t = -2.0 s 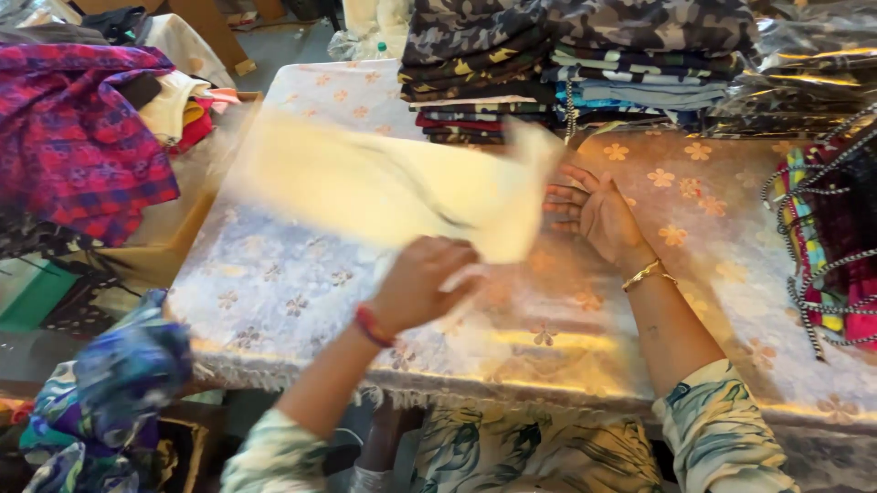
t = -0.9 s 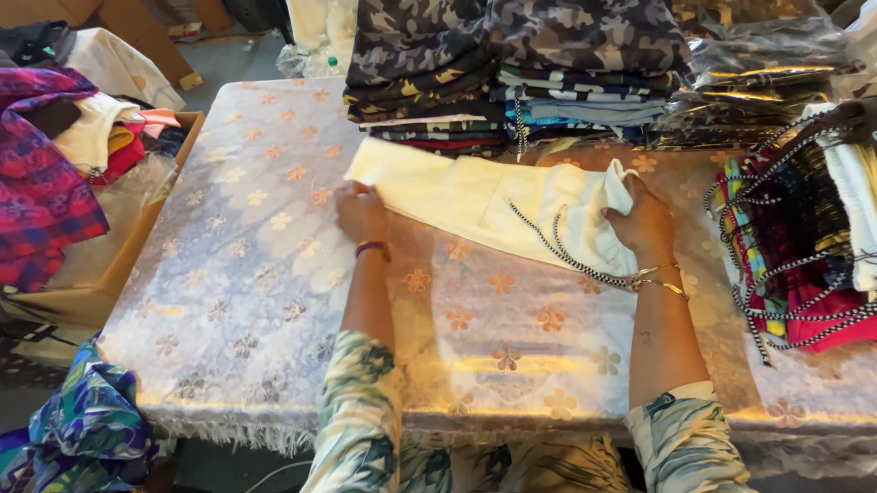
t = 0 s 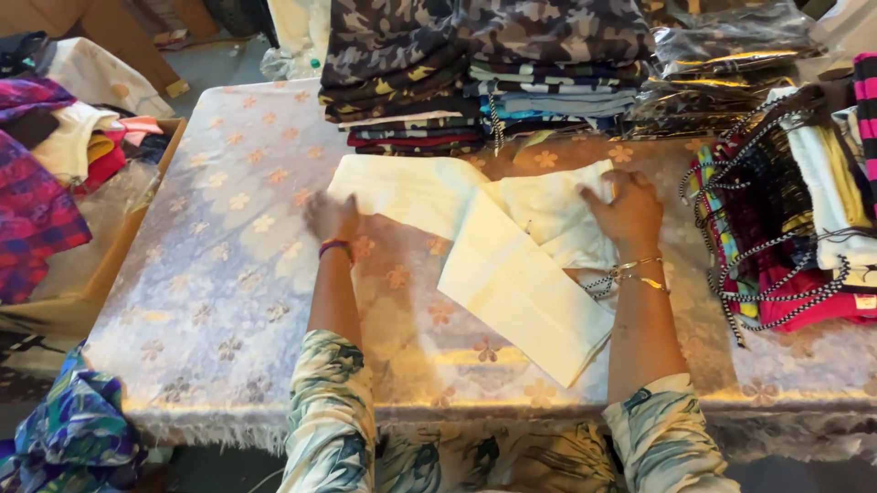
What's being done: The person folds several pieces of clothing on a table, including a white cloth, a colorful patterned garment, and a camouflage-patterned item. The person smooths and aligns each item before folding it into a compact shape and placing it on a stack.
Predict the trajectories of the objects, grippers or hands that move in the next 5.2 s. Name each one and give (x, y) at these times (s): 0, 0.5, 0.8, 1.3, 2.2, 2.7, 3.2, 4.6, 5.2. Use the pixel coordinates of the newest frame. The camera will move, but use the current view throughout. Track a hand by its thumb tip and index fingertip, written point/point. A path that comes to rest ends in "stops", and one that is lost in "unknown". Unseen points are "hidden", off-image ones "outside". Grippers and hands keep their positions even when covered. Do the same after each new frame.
white drawstring pants: (504, 240) (495, 237) (492, 231) (471, 239) (471, 233) (469, 232) (472, 231) (437, 241) (423, 236)
left hand: (363, 192)/(327, 183) (314, 211)/(306, 210) (281, 248)/(286, 241) (322, 234)/(302, 212) (416, 223)/(395, 196) (338, 221)/(298, 216) (334, 223)/(297, 215) (410, 274)/(395, 233) (262, 244)/(256, 244)
right hand: (584, 189)/(606, 178) (547, 253)/(543, 231) (662, 210)/(663, 185) (544, 215)/(559, 203) (540, 214)/(558, 198) (541, 213)/(560, 196) (542, 213)/(561, 196) (532, 215)/(552, 187) (528, 224)/(559, 198)

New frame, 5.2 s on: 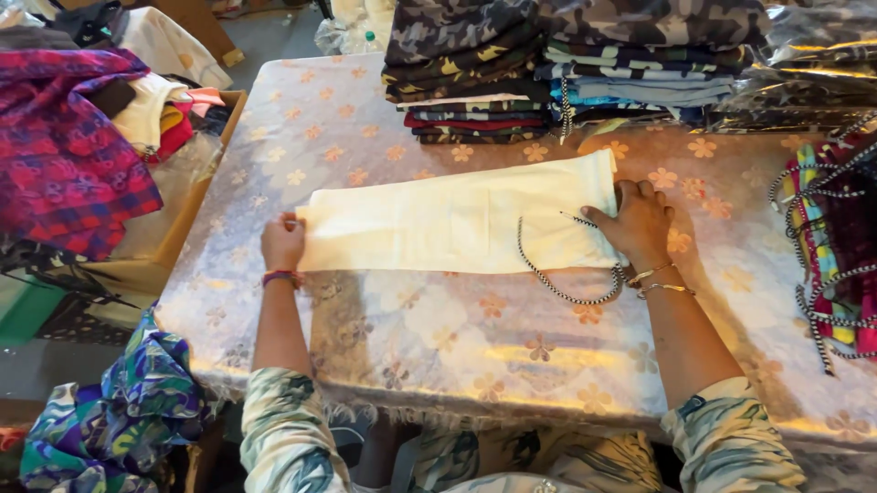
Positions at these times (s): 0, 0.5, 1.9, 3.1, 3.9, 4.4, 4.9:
white drawstring pants: (466, 222) (480, 219) (543, 222) (544, 222) (544, 220) (570, 217) (590, 206)
left hand: (302, 221)/(296, 220) (320, 205)/(305, 206) (467, 210)/(450, 182) (371, 205)/(351, 203) (442, 175)/(432, 155) (465, 199)/(442, 173) (521, 213)/(519, 173)
right hand: (581, 215)/(618, 188) (591, 205)/(617, 178) (545, 217)/(562, 181) (558, 214)/(577, 183) (553, 198)/(556, 184) (544, 212)/(564, 159) (529, 223)/(529, 186)

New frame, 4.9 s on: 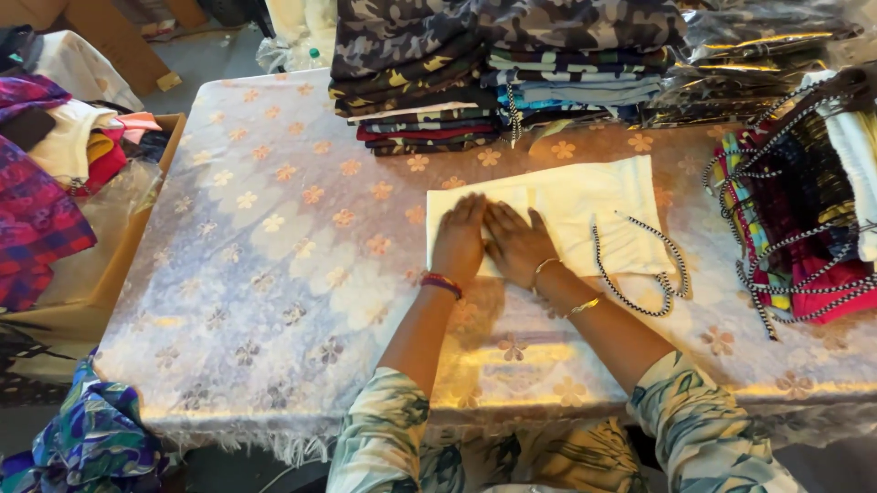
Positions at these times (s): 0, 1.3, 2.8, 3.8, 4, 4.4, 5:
white drawstring pants: (545, 222) (476, 223) (519, 227) (527, 226) (526, 225) (521, 232) (479, 270)
pink and black striped garment: hidden outside outside (739, 147) (696, 157) (609, 157) (513, 220)
left hand: (479, 233)/(473, 193) (401, 167)/(401, 170) (488, 229)/(477, 201) (488, 226)/(465, 198) (480, 229)/(478, 218) (450, 200)/(465, 199) (487, 220)/(461, 177)
right hand: (488, 243)/(485, 205) (581, 155)/(564, 153) (870, 124)/outside unknown

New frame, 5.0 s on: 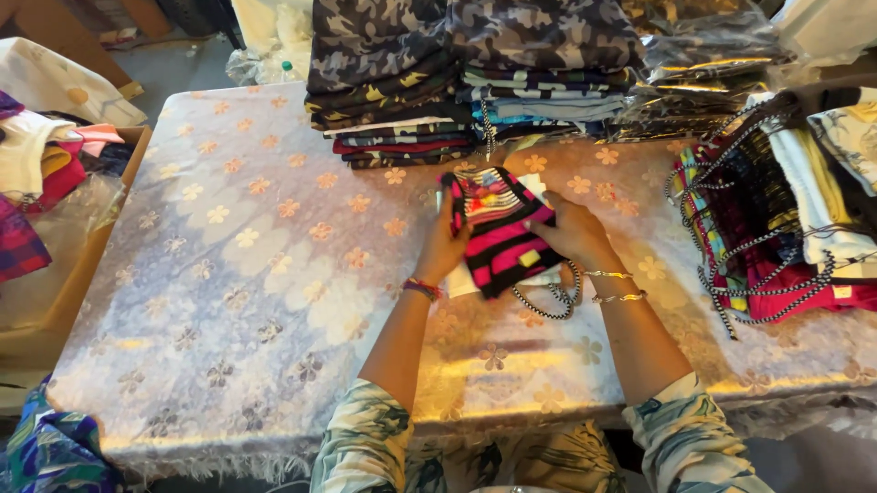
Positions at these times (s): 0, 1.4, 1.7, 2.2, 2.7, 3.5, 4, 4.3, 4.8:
white drawstring pants: (466, 278) (500, 229) (489, 227) (574, 160) outside (619, 6) hidden hidden hidden
pink and black striped garment: (499, 229) (502, 224) (515, 224) (588, 106) outside outside (686, 30) stops
blue, purple and green patterned garment: (48, 445) (48, 445) (48, 445) (48, 445) (48, 445) (48, 445) (48, 445) (48, 445) outside
left hand: (473, 229)/(447, 187) (473, 233)/(458, 226) (513, 253)/(486, 220) (515, 252)/(512, 229) (524, 264)/(531, 243) (523, 260)/(529, 238) (519, 262)/(524, 242) (441, 247)/(437, 219) outside
right hand: (529, 228)/(545, 196) (532, 220)/(541, 202) (515, 222)/(514, 220) (603, 180)/(618, 158) outside (637, 58)/(649, 24) (664, 53)/(685, 15) (571, 163)/(573, 152) (502, 249)/(495, 221)

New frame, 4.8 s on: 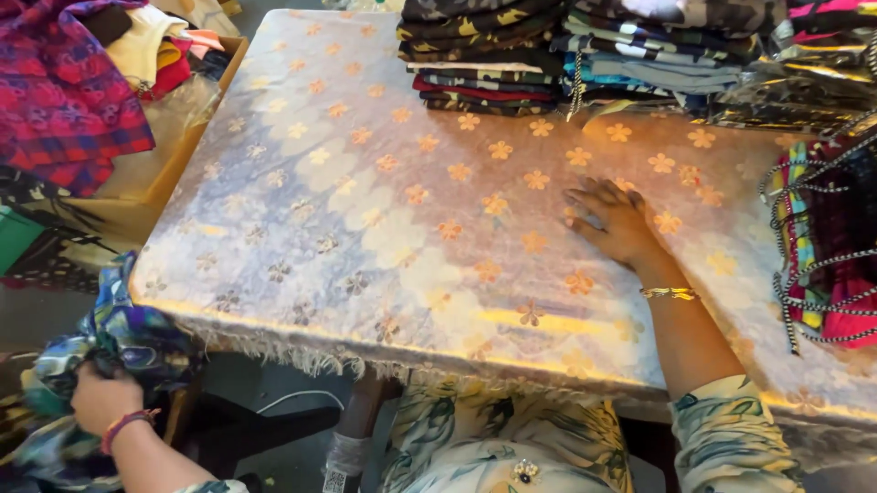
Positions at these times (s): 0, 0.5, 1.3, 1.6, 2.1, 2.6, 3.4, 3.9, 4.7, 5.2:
blue, purple and green patterned garment: (110, 359) (277, 135) (566, 159) (559, 186) (535, 174) (568, 156) (574, 182) (556, 174) (522, 154) (419, 163)
left hand: (118, 362)/(94, 368) (325, 180)/(329, 172) (322, 117)/(318, 113) (366, 136)/(336, 122) (444, 135)/(450, 142) (317, 133)/(308, 140) (558, 240)/(556, 207) (533, 179)/(538, 183) (235, 147)/(239, 137) (84, 185)/(94, 181)
right hand: (570, 224)/(568, 193) (581, 216)/(577, 191) (738, 142)/(738, 144) (706, 166)/(743, 144) (600, 200)/(622, 169) (729, 173)/(731, 160) (621, 243)/(611, 212) (624, 185)/(626, 169) (774, 163)/(780, 148) (734, 161)/(727, 147)

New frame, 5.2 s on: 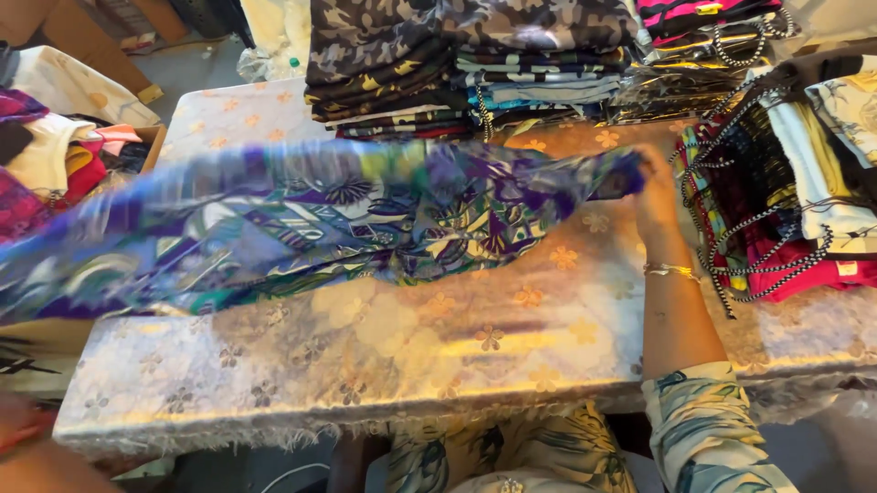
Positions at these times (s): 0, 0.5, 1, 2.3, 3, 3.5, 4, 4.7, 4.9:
blue, purple and green patterned garment: (349, 222) (386, 214) (426, 191) (418, 206) (461, 183) (402, 198) (357, 234) (427, 203) (445, 210)
left hand: (3, 314)/(13, 308) (367, 270)/(360, 270) (100, 265)/(91, 285) (428, 260)/(420, 214) (399, 209)/(402, 188) (121, 337)/(125, 322) (70, 470)/(65, 459) (415, 156)/(416, 132) (346, 122)/(344, 122)
right hand: (643, 159)/(635, 148) (552, 211)/(531, 194) (732, 140)/(740, 121) (511, 198)/(510, 187) (820, 127)/(806, 120) (738, 129)/(732, 128) (703, 159)/(699, 162) (645, 156)/(644, 157) (684, 147)/(689, 139)

